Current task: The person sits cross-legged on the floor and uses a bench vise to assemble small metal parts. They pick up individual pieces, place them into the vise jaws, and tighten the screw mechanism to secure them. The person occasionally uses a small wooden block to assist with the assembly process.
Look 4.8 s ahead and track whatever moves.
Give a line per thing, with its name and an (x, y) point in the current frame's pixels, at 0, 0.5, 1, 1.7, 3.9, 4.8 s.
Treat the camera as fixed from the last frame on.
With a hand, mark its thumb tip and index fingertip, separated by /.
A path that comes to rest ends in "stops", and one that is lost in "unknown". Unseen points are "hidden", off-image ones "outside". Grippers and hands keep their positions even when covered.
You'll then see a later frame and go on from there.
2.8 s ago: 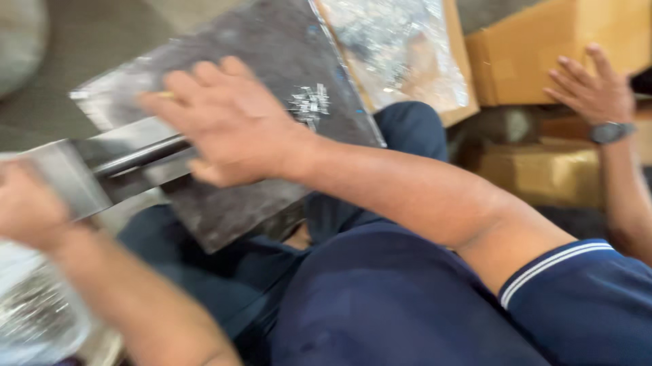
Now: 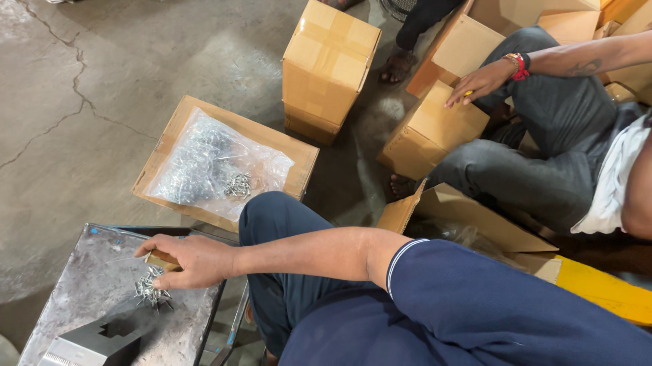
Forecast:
steel bench vise: (92, 348) (92, 348) (92, 348) outside outside outside
small yellow-brown block: (163, 261) (162, 261) (163, 261) (177, 228) hidden hidden
right hand: (158, 286)/(140, 251) (157, 288)/(140, 253) (156, 286)/(139, 253) (175, 238)/(174, 231) (21, 290)/(58, 297) (13, 351)/(72, 338)

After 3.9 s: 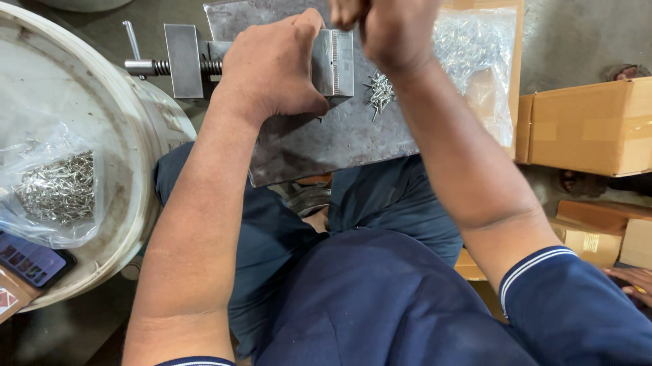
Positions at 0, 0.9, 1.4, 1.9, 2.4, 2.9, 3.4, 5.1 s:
left hand: (320, 105)/(307, 40) (319, 102)/(312, 30) (317, 103)/(310, 39) (317, 102)/(311, 38) (319, 104)/(315, 35) (316, 103)/(306, 35) (309, 105)/outside unknown
right hand: outside/(350, 11) (342, 15)/(341, 58) (340, 46)/(340, 86) (359, 11)/(352, 59) (348, 14)/(344, 55) outside outside (380, 119)/(373, 106)

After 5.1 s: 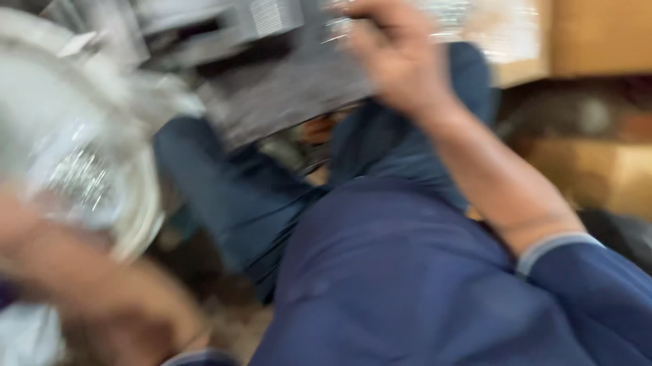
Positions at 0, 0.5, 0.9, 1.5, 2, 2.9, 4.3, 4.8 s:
small metal pin: hidden hidden hidden (325, 64) (316, 49) (316, 50) hidden hidden
right hand: (340, 58)/(329, 44) (298, 94)/(293, 72) (286, 86)/(275, 75) (331, 63)/(330, 63) (338, 57)/(330, 46) (335, 57)/(331, 41) (177, 34)/outside (180, 10)/outside

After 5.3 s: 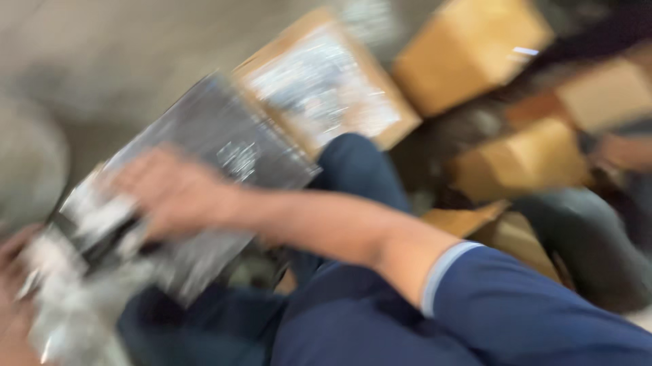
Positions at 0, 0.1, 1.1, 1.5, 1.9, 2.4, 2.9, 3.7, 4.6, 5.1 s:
steel bench vise: (104, 226) (112, 217) (138, 204) (136, 206) (135, 206) (147, 197) (147, 202) (134, 213) (151, 201) (155, 197)
small yellow-brown block: hidden hidden (126, 187) (126, 187) (126, 187) (126, 187) (126, 187) (126, 187) (136, 180) (146, 171)
right hand: (128, 255)/(97, 182) (138, 245)/(98, 174) (242, 183)/(239, 130) (240, 187)/(236, 138) (239, 189)/(236, 142) (243, 186)/(238, 145) (243, 187)/(238, 146) (244, 194)/(238, 158) (84, 186)/(123, 172) unknown

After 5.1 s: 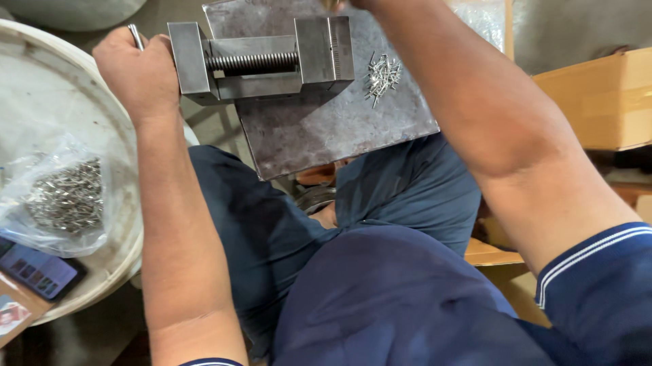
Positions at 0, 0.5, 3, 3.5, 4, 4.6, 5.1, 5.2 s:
steel bench vise: (261, 63) (260, 60) (257, 72) (233, 68) (255, 57) (255, 60) (252, 63) (253, 70)
small yellow-brown block: (307, 24) (345, 17) (260, 27) stops
handful of small metal pins: (333, 48) (333, 48) (333, 48) (333, 48) (333, 48) (333, 48) (327, 80) (326, 86)

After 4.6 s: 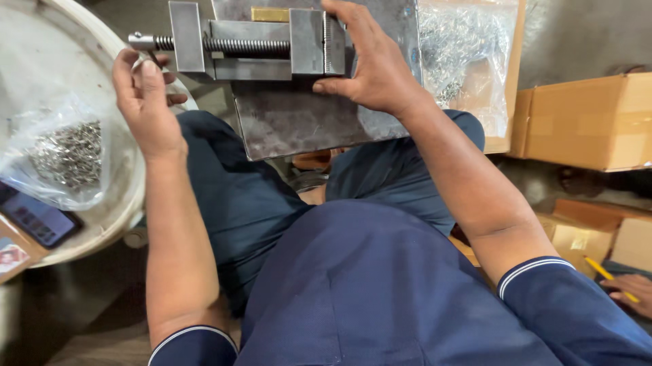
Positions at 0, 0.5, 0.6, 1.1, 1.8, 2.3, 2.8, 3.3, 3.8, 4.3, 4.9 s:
steel bench vise: (259, 47) (253, 52) (254, 58) (255, 63) (255, 63) (255, 63) (255, 63) (249, 50) (253, 49) (250, 49) (247, 54)
handful of small metal pins: (328, 44) (322, 73) (320, 79) (315, 105) (164, 137) (23, 159) hidden hidden hidden hidden hidden
left hand: (145, 64)/(139, 51) (301, 78)/(338, 80) (300, 80)/(337, 76) (301, 82)/(335, 76) (166, 113)/(194, 113) outside/(11, 133) outside outside (159, 89)/(125, 63) (117, 51)/(116, 36) (140, 93)/(144, 88)
right hand: (318, 89)/(330, 7) (331, 96)/(335, 10) (335, 101)/(335, 17) (336, 145)/(343, 78) (423, 80)/(419, 73) (419, 88)/(417, 80) (405, 89)/(405, 80) (380, 104)/(378, 91) (377, 108)/(375, 93) (376, 108)/(376, 93) (368, 103)/(370, 95)

